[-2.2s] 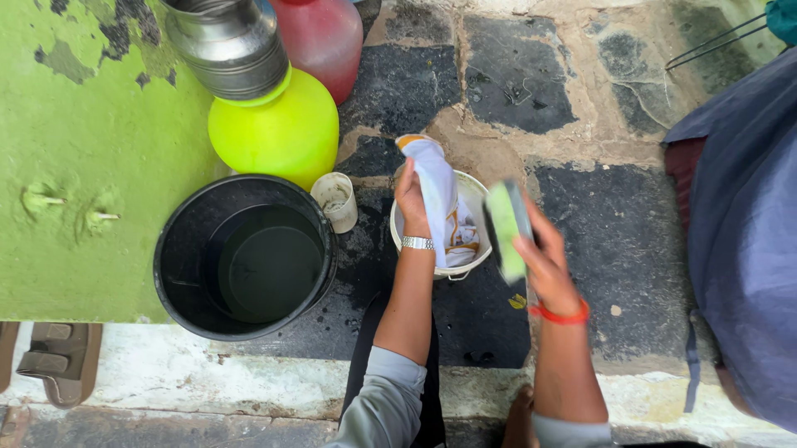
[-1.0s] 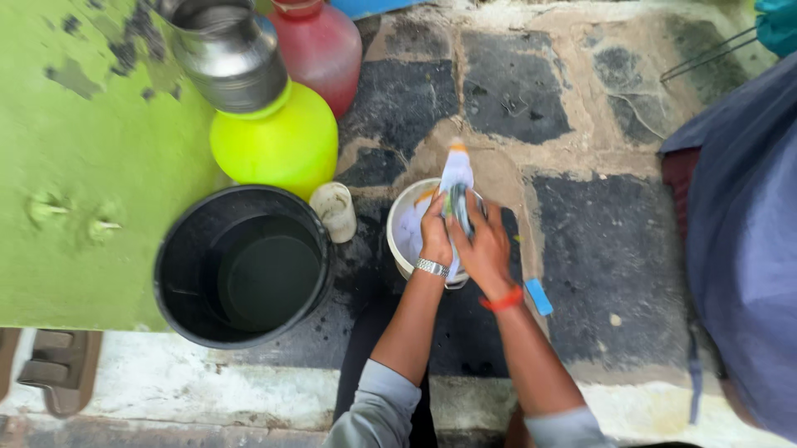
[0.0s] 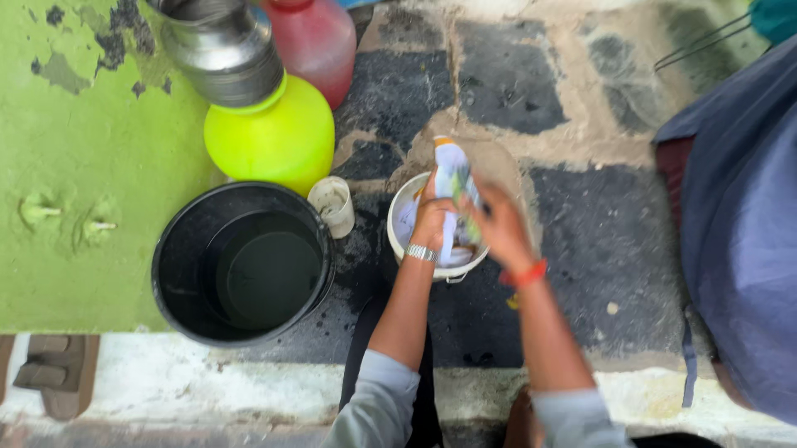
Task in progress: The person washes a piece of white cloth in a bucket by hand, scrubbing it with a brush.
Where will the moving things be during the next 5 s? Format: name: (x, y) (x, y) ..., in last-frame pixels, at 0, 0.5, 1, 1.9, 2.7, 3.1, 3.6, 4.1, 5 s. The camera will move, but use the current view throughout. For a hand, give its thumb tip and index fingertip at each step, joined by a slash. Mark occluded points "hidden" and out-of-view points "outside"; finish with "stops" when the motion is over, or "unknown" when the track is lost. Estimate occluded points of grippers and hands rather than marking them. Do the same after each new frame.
white cloth with gold border: (446, 199) (435, 222) (421, 223) (418, 226) (418, 224) (441, 215) (434, 232) (443, 216) (427, 218)
green-bristled scrub brush: (463, 199) (480, 162) (468, 197) (459, 187) (469, 182) (466, 160) (442, 202) (474, 163) (468, 172)
left hand: (454, 207)/(454, 163) (475, 228)/(475, 178) (466, 226)/(469, 179) (458, 228)/(454, 186) (455, 223)/(457, 184) (450, 226)/(451, 189) (443, 213)/(446, 185) (454, 236)/(459, 192) (451, 220)/(454, 184)
right hand: (462, 197)/(473, 171) (472, 178)/(487, 151) (463, 206)/(478, 175) (455, 194)/(471, 166) (458, 192)/(472, 165) (458, 177)/(473, 155) (438, 206)/(451, 177) (464, 178)/(476, 161) (456, 180)/(477, 155)

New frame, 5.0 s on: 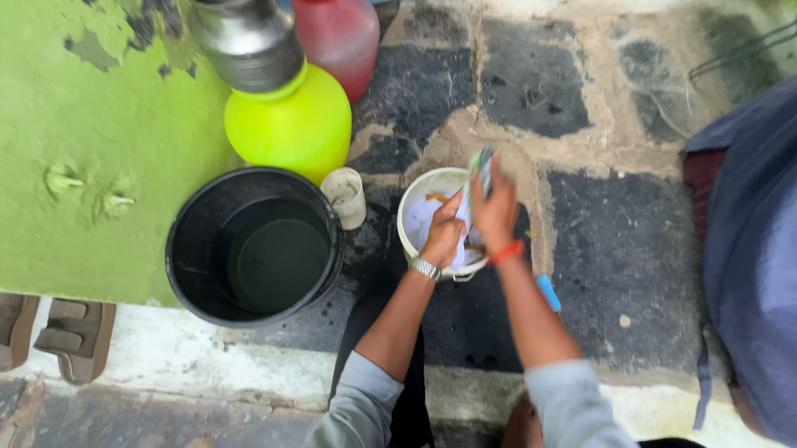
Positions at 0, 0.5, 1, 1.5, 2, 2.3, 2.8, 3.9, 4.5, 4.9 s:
white cloth with gold border: (438, 218) (451, 241) (455, 226) (450, 247) (458, 216) (456, 222) (456, 252) (443, 214) (468, 226) (473, 230)
green-bristled scrub brush: (482, 173) (460, 179) (474, 177) (462, 189) (481, 151) (474, 172) (469, 185) (503, 240) (513, 245) (537, 247)
left hand: (463, 221)/(468, 185) (458, 217)/(458, 182) (458, 224)/(462, 189) (455, 224)/(461, 185) (455, 226)/(461, 185) (456, 223)/(463, 183) (461, 230)/(462, 186) (465, 195)/(480, 178) (476, 208)/(485, 186) (469, 209)/(473, 200)
right hand: (469, 181)/(492, 156) (455, 186)/(473, 169) (461, 192)/(481, 165) (454, 197)/(474, 167) (470, 167)/(482, 152) (462, 185)/(481, 160) (462, 190)/(485, 173) (518, 251)/(487, 209) (534, 251)/(490, 218) (559, 261)/(502, 229)

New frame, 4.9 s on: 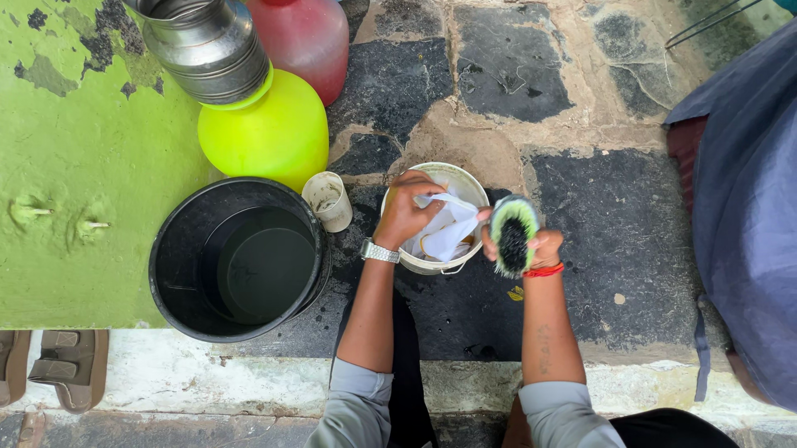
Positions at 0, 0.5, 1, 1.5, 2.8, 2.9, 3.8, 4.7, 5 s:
white cloth with gold border: (448, 224) (449, 214) (438, 216) (446, 214) (433, 194) (431, 193) (468, 218) (426, 189) (436, 196)
green-bristled scrub brush: (513, 235) (527, 183) (493, 237) (504, 166) (520, 184) (519, 185) (531, 179) (455, 222) (461, 245)
left hand: (442, 203)/(445, 193) (440, 188)/(436, 194) (437, 176)/(427, 185) (446, 184)/(442, 187) (486, 206)/(473, 207) (486, 205)/(474, 208) (473, 195)/(479, 206) (425, 191)/(442, 180) (425, 188)/(442, 185)
right hand: (535, 248)/(478, 220) (552, 195)/(491, 174) (513, 237)/(469, 209) (527, 167)/(505, 137) (534, 169)/(500, 158) (534, 172)/(501, 161) (539, 173)/(510, 159) (454, 233)/(443, 194) (460, 249)/(455, 230)

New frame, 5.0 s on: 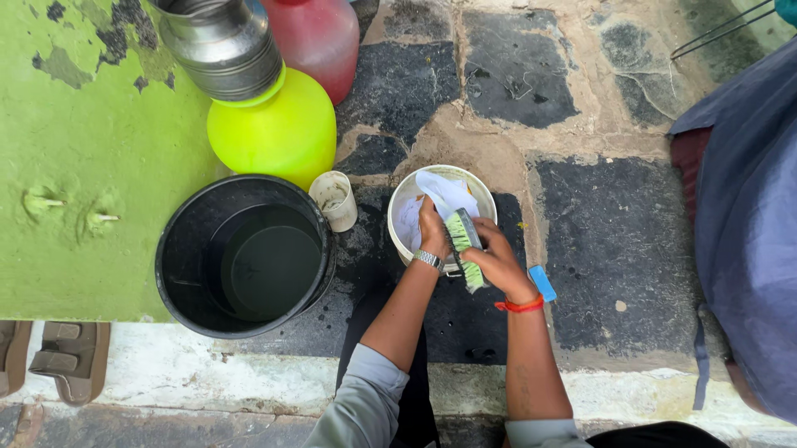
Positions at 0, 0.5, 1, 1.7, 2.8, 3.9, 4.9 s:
white cloth with gold border: (442, 199) (442, 215) (437, 206) (455, 230) (445, 186) (451, 211) (459, 200)
green-bristled scrub brush: (466, 249) (404, 295) (478, 240) (461, 134) (468, 253) (451, 296) (446, 286)
left hand: (430, 191)/(448, 189) (447, 208)/(460, 205) (417, 193)/(443, 181) (461, 227)/(467, 222) (456, 194)/(456, 195) (437, 174)/(448, 170) (454, 182)/(453, 158)
right hand: (465, 254)/(460, 234) (422, 305)/(409, 267) (480, 243)/(471, 227) (472, 131)/(460, 127) (468, 259)/(463, 239) (462, 325)/(450, 281) (455, 312)/(445, 264)

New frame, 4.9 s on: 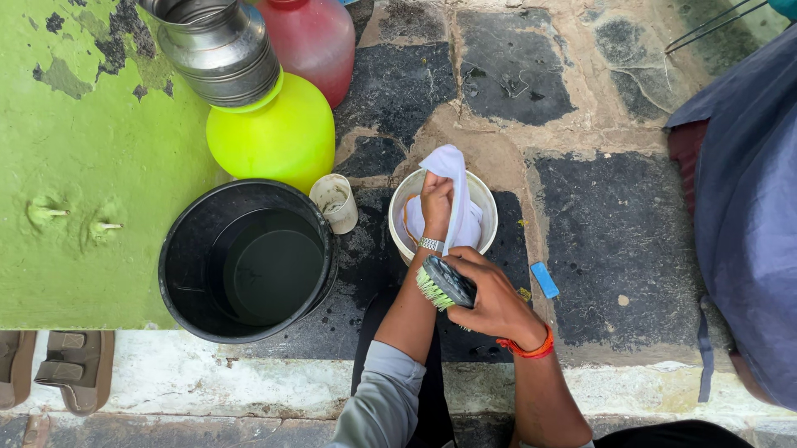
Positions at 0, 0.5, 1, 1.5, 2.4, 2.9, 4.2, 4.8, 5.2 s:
white cloth with gold border: (455, 199) (440, 200) (437, 194) (433, 202) (439, 199) (440, 202) (440, 215) stops
green-bristled scrub brush: (445, 284) (439, 297) (430, 278) (527, 211) (509, 233) stops
blue soap bar: (544, 280) (544, 280) (544, 280) (544, 280) (535, 261) (537, 269) (453, 184) (463, 178) (465, 189)
left hand: (449, 182)/(447, 158) (420, 178)/(446, 166) (388, 172)/(435, 157) (383, 171)/(433, 157) (386, 168)/(439, 158) (387, 168)/(442, 161) (401, 168)/(459, 169) stops
right hand: (454, 309)/(443, 263) (454, 326)/(434, 275) (444, 293)/(412, 249) (513, 218)/(530, 208) (524, 273)/(540, 259) (526, 282)/(540, 276) (457, 207)/(456, 179) (462, 202)/(464, 176) (464, 208)/(467, 180)

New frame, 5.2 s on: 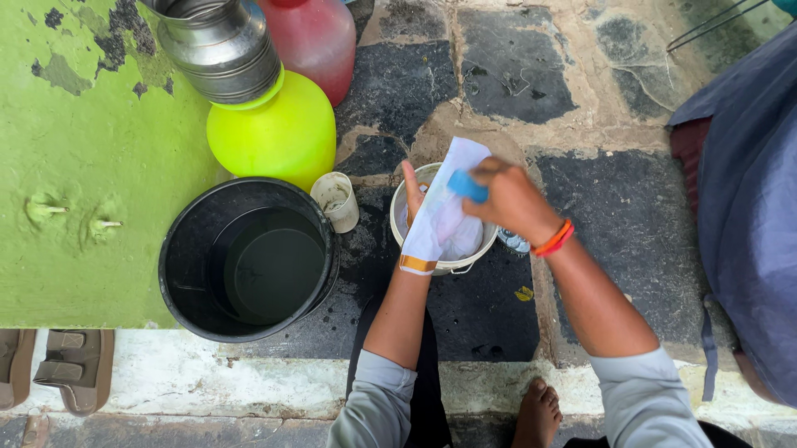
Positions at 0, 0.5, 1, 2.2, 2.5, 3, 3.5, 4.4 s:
white cloth with gold border: (443, 212) (438, 200) (440, 200) (428, 208) (424, 199) (440, 202) (441, 203) (442, 224)
green-bristled scrub brush: (514, 241) (514, 241) (514, 241) (514, 241) (511, 234) (506, 225) (545, 202) (463, 159)
blue soap bar: (467, 187) (531, 163) (535, 257) (537, 268) (537, 268) (537, 268) (537, 268) hidden
left hand: (401, 163)/(464, 166) (390, 164)/(453, 159) (387, 166)/(450, 160) (388, 176)/(437, 167) (374, 170)/(429, 159) (384, 170)/(448, 160) (390, 167)/(448, 155) (408, 174)/(464, 166)
right hand: (466, 205)/(468, 177) (526, 181)/(536, 166) (522, 264)/(542, 264) (439, 216)/(441, 209) (459, 212)/(457, 207) (490, 242)/(509, 215) (535, 208)/(556, 186) (445, 196)/(458, 161)

